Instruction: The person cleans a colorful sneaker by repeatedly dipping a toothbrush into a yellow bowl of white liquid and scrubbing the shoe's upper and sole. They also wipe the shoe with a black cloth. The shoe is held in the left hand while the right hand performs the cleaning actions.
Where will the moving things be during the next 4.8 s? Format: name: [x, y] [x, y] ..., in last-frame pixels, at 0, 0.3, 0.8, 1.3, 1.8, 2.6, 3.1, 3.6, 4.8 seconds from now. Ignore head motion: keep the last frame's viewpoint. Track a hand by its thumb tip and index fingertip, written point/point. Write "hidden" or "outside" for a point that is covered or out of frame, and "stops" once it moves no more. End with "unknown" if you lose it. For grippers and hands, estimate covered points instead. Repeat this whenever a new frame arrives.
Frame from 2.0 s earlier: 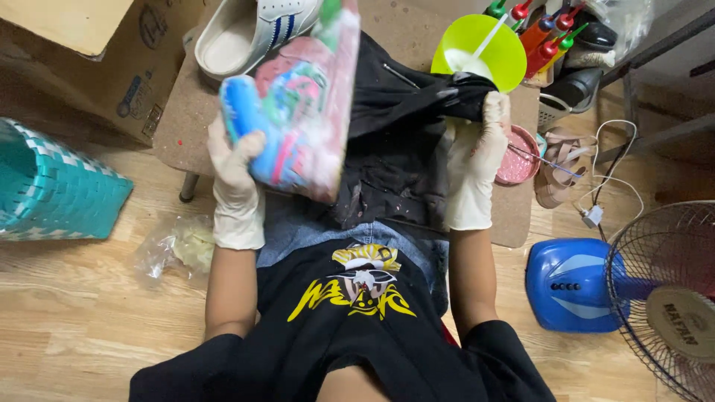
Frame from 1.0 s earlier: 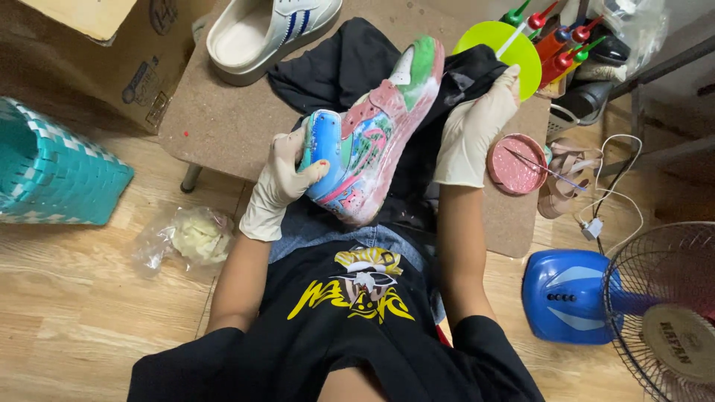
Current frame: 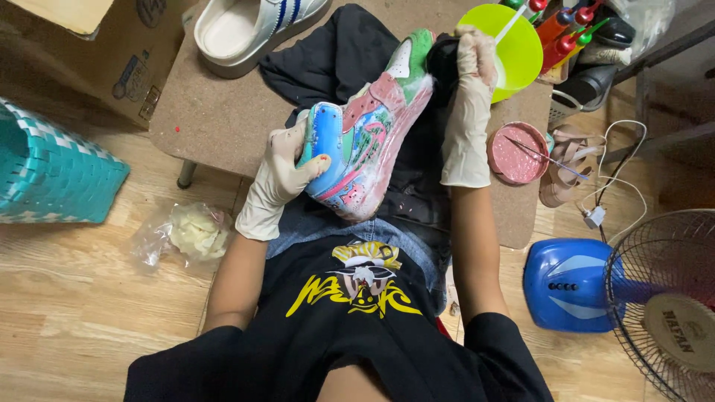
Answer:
colorful painted sneaker: [366, 132] [366, 132] [366, 131] [363, 131] [357, 125] [355, 122] [364, 105] [368, 104] [373, 75]
black cloth: [416, 143] [414, 145] [408, 146] [405, 150] [404, 147] [402, 152] [392, 154] [392, 167] [396, 151]
left hand: [328, 158]/[331, 124] [327, 156]/[330, 125] [338, 133]/[333, 135] [338, 131]/[332, 129] [332, 122]/[331, 135] [320, 108]/[326, 120] [328, 104]/[332, 113] [337, 95]/[341, 103] [345, 72]/[332, 85]
right hand: [466, 39]/[456, 39] [440, 38]/[445, 34] [422, 40]/[423, 40] [424, 49]/[423, 53] [404, 52]/[402, 52] [391, 63]/[391, 63] [391, 108]/[388, 110] [395, 125]/[393, 128] [467, 121]/[463, 107]

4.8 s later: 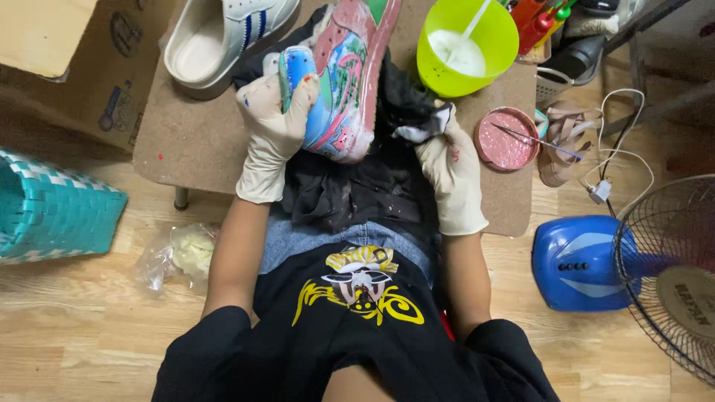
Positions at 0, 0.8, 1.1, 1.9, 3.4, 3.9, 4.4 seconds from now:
colorful painted sneaker: [341, 78] [361, 79] [356, 77] [346, 83] [345, 86] [340, 88] [341, 80]
black cloth: [380, 151] [390, 144] [392, 141] [385, 153] [368, 171] [363, 172] [358, 173]
left hand: [312, 79]/[302, 93] [340, 88]/[329, 81] [333, 87]/[311, 90] [329, 80]/[307, 91] [328, 78]/[312, 90] stops
right hand: [447, 113]/[441, 99] [457, 55]/[457, 36] [460, 30]/[450, 16] [418, 43]/[400, 46] [389, 63]/[370, 72] [379, 89]/[367, 97] [375, 109]/[367, 115]

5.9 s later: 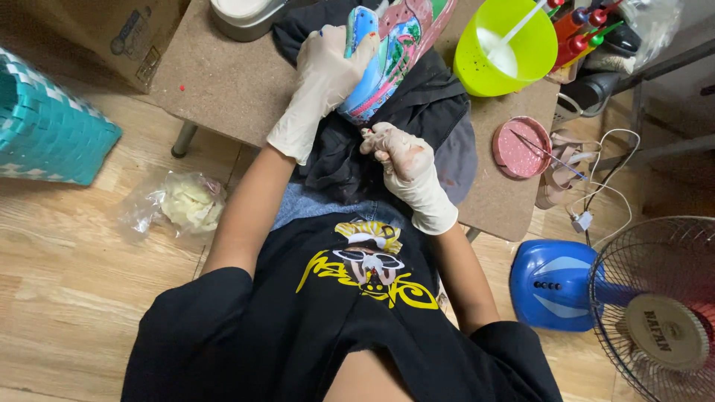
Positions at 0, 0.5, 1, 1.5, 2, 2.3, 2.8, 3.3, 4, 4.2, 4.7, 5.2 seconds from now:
colorful painted sneaker: [391, 50] [383, 47] [372, 47] [374, 52] [374, 67] [378, 57] [382, 44] [366, 90] [368, 87] [367, 88] [370, 90] [359, 84]
black cloth: [402, 117] [406, 121] [396, 132] [403, 132] [396, 137] [415, 125] stops
white toothbrush: [516, 29] [516, 29] [516, 29] [516, 29] [516, 29] [516, 29] [516, 29] [507, 39] [528, 44] [522, 68] [561, 51] [556, 43]
left hand: [377, 36]/[360, 49] [354, 18]/[351, 39] [336, 25]/[337, 47] [344, 27]/[342, 49] [347, 29]/[341, 46] [349, 26]/[350, 39] [351, 14]/[345, 35] [324, 103]/[320, 119] [324, 94]/[323, 117] [323, 98]/[322, 119] [326, 98]/[326, 113] [315, 90]/[316, 101]
right hand: [382, 136]/[379, 154] [380, 146]/[378, 157] [452, 120]/[431, 129] [517, 121]/[501, 98] [402, 156]/[393, 154] [441, 152]/[430, 152] [534, 72]/[540, 63] [525, 17]/[518, 10] [565, 44]/[574, 45] [563, 83]/[569, 87] [580, 70]/[579, 76] [561, 68]/[558, 89]

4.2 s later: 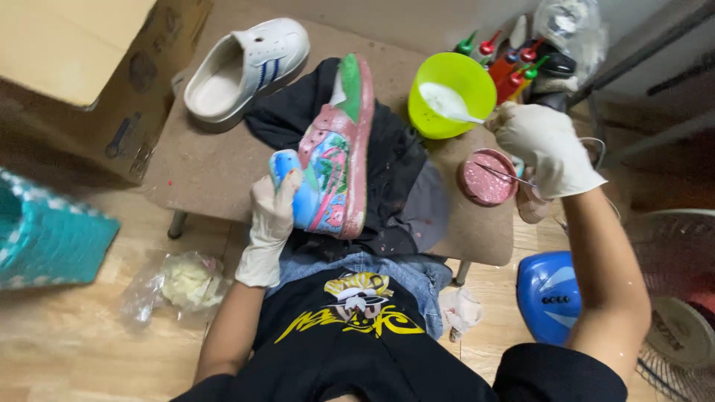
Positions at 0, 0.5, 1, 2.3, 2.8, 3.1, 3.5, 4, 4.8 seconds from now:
colorful painted sneaker: [331, 159] [334, 158] [327, 153] [339, 151] [332, 152] [339, 153] [338, 155] [337, 153] [304, 143]
white toothbrush: [464, 116] [506, 97] [506, 92] [391, 149] [378, 156] [375, 176] [368, 180] [376, 152] [425, 151]
left hand: [294, 174]/[296, 191] [297, 173]/[300, 185] [288, 166]/[291, 175] [299, 162]/[301, 159] [293, 162]/[298, 165] [294, 170]/[296, 157] [289, 166]/[296, 163] [286, 161]/[290, 173] [233, 144]/[231, 139]
right hand: [499, 123]/[507, 125] [511, 111]/[514, 114] [495, 112]/[499, 128] [395, 156]/[401, 166] [392, 163]/[401, 168] [390, 182]/[395, 181] [392, 178]/[396, 175] [391, 164]/[400, 168] [416, 165]/[417, 162]

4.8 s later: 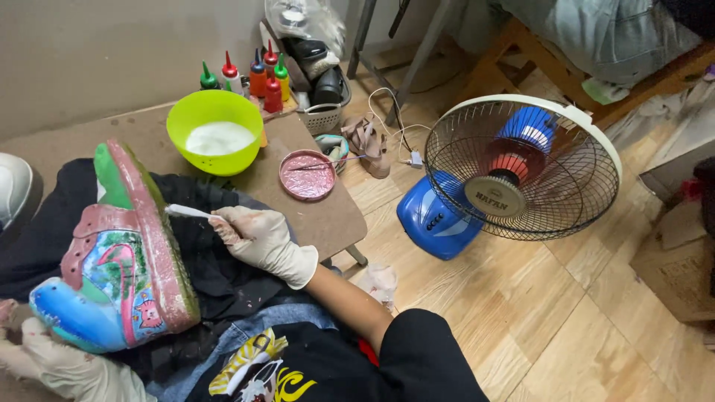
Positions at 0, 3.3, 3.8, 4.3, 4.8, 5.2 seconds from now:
colorful painted sneaker: [121, 259] hidden hidden hidden [9, 343] outside
white toothbrush: [194, 213] hidden hidden [107, 293] [71, 289] outside

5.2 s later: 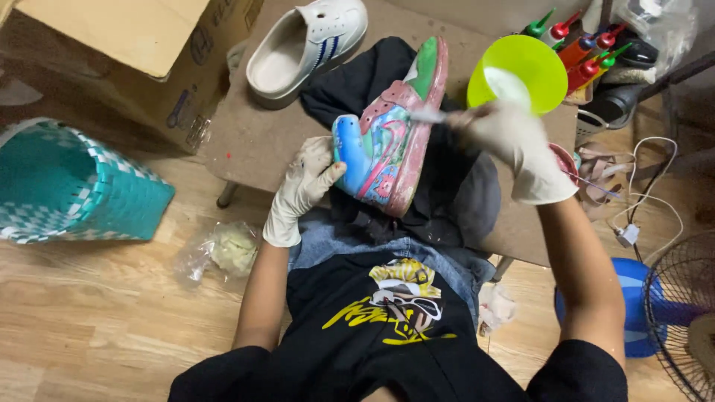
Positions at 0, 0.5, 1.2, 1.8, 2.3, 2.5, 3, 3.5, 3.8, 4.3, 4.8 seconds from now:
colorful painted sneaker: [391, 136] [397, 124] [387, 119] [384, 100] [392, 115] [391, 117] [387, 109] [384, 116] stops
white toothbrush: [433, 116] [450, 84] [414, 105] [412, 60] [415, 118] [423, 84] [413, 75] [420, 108] [431, 97] [419, 70] [531, 32]
left hand: [348, 166]/[350, 148] [341, 146]/[345, 148] [334, 149]/[337, 143] [332, 161]/[335, 151] [336, 166]/[342, 154] [333, 165]/[338, 152] [339, 159]/[336, 147] [347, 164]/[339, 145] [346, 159]/[336, 147] [320, 133]/[317, 113] [316, 166]/[302, 143]
right hand: [442, 134]/[455, 145] [445, 103]/[462, 120] [416, 109]/[445, 116] [421, 76]/[445, 81] [429, 99]/[455, 91] [431, 94]/[451, 92] [424, 78]/[451, 85] [422, 101]/[453, 101] [443, 95]/[471, 94] [445, 74]/[467, 73] [546, 81]/[579, 11]

